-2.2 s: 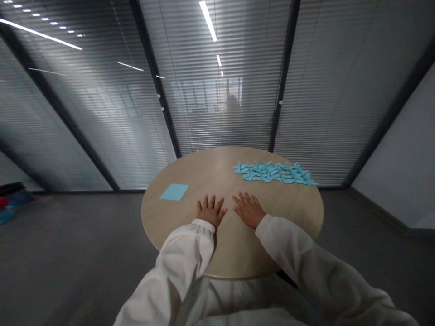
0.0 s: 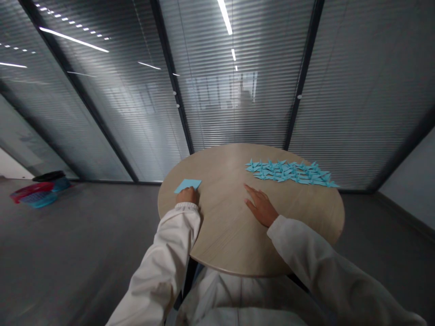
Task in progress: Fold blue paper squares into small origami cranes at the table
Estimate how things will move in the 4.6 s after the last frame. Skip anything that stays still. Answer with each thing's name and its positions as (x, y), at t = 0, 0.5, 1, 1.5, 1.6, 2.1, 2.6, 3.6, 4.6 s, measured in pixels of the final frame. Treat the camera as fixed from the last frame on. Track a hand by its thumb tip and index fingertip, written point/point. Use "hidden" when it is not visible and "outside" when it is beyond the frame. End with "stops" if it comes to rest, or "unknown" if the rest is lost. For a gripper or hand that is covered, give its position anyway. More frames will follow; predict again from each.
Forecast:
blue origami paper sheet: (189, 185) (190, 184) (193, 185) (232, 176) (239, 180) (239, 187) (247, 193) (250, 198) (251, 198)
left hand: (195, 191)/(193, 193) (194, 190)/(191, 191) (188, 183)/(186, 187) (220, 172)/(215, 178) (228, 176)/(223, 181) (238, 189)/(236, 186) (250, 198)/(247, 195) stops
right hand: (248, 200)/(245, 185) (248, 200)/(245, 185) (248, 200)/(245, 185) (246, 198)/(243, 184) (248, 197)/(243, 188) (245, 200)/(243, 200) (252, 191)/(252, 192) stops

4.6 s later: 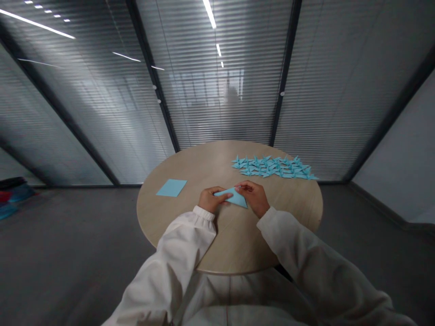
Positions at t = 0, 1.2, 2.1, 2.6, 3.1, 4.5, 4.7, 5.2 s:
blue origami paper sheet: (233, 197) (220, 203) (227, 190) (230, 187) stops
left hand: (233, 195)/(229, 194) (212, 182)/(212, 192) (225, 187)/(219, 198) (229, 191)/(231, 201) (231, 192)/(232, 200) (226, 191)/(227, 180) (226, 192)/(229, 186) (228, 191)/(226, 187)
right hand: (236, 189)/(236, 187) (229, 204)/(231, 201) (235, 192)/(238, 191) (239, 189)/(240, 187) (241, 186)/(243, 184) (241, 186)/(243, 184) (240, 187)/(241, 186) (237, 188)/(236, 180)

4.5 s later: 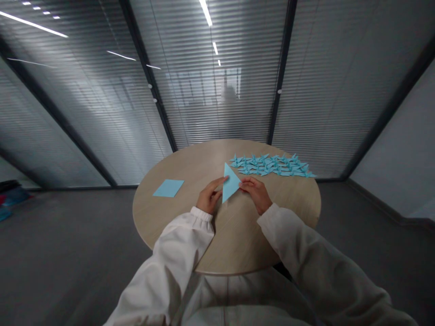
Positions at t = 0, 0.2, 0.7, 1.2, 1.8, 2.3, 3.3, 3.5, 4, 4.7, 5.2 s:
blue origami paper sheet: (230, 183) (229, 183) (228, 184) (234, 194) (234, 197) (226, 193) (226, 191) (225, 190) (225, 189) (231, 191) (231, 190)
left hand: (225, 190)/(226, 179) (225, 191)/(227, 185) (226, 190)/(224, 186) (231, 196)/(229, 190) (232, 197)/(231, 194) (226, 188)/(224, 187) (222, 186)/(223, 190) (222, 186)/(222, 193) (221, 186)/(222, 190) (226, 189)/(226, 196) (225, 188)/(221, 200)
right hand: (240, 184)/(241, 183) (238, 186)/(239, 184) (235, 187)/(234, 179) (234, 187)/(234, 186) stops

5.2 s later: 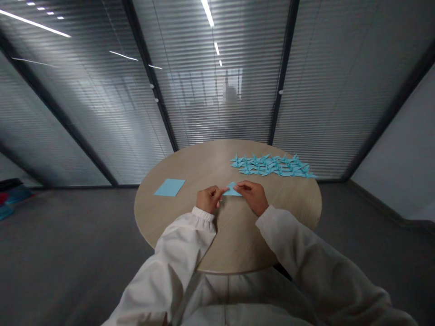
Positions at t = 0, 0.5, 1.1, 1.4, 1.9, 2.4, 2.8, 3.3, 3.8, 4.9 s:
left hand: (226, 188)/(221, 200) (232, 196)/(226, 176) (229, 193)/(225, 182) (227, 190)/(229, 186) (226, 189)/(226, 186) (227, 188)/(227, 187) (226, 190)/(229, 182) (229, 196)/(229, 187) (229, 196)/(228, 188) (225, 189)/(229, 186)
right hand: (235, 187)/(234, 188) (235, 188)/(236, 190) (236, 188)/(236, 193) (237, 186)/(240, 192) (234, 195)/(233, 183) (232, 196)/(227, 196) (234, 192)/(233, 194) (239, 185)/(241, 185) stops

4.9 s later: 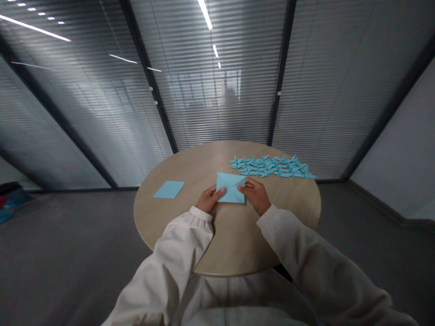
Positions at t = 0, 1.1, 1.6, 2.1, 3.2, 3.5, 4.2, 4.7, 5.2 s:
blue origami paper sheet: (231, 188) (229, 188) (230, 185) (229, 194) (222, 191) (216, 189) (226, 191) (232, 192) (224, 190)
left hand: (224, 190)/(228, 186) (225, 192)/(223, 183) (223, 190)/(226, 186) (226, 192)/(228, 190) (217, 183)/(211, 178) (207, 180)/(203, 175) (219, 185)/(217, 183) (230, 195)/(227, 193) (225, 189)/(222, 191)
right hand: (238, 188)/(238, 185) (237, 189)/(236, 181) (235, 189)/(234, 181) (230, 193)/(229, 188) (234, 191)/(233, 193) (237, 190)/(234, 194) (237, 187)/(238, 176) (237, 187)/(239, 177) (229, 197)/(231, 198)

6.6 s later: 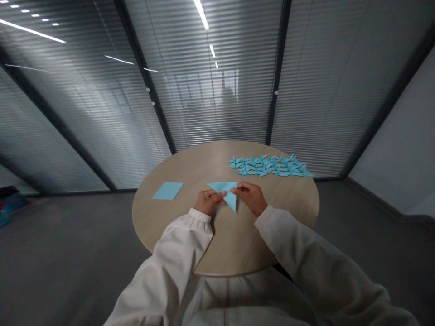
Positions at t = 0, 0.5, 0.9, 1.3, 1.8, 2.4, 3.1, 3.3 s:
left hand: (227, 195)/(225, 198) (229, 196)/(228, 196) (230, 197)/(224, 200) (225, 189)/(223, 192) (223, 187)/(221, 192) (217, 184)/(217, 188) (203, 183)/(209, 190) (195, 179)/(203, 181)

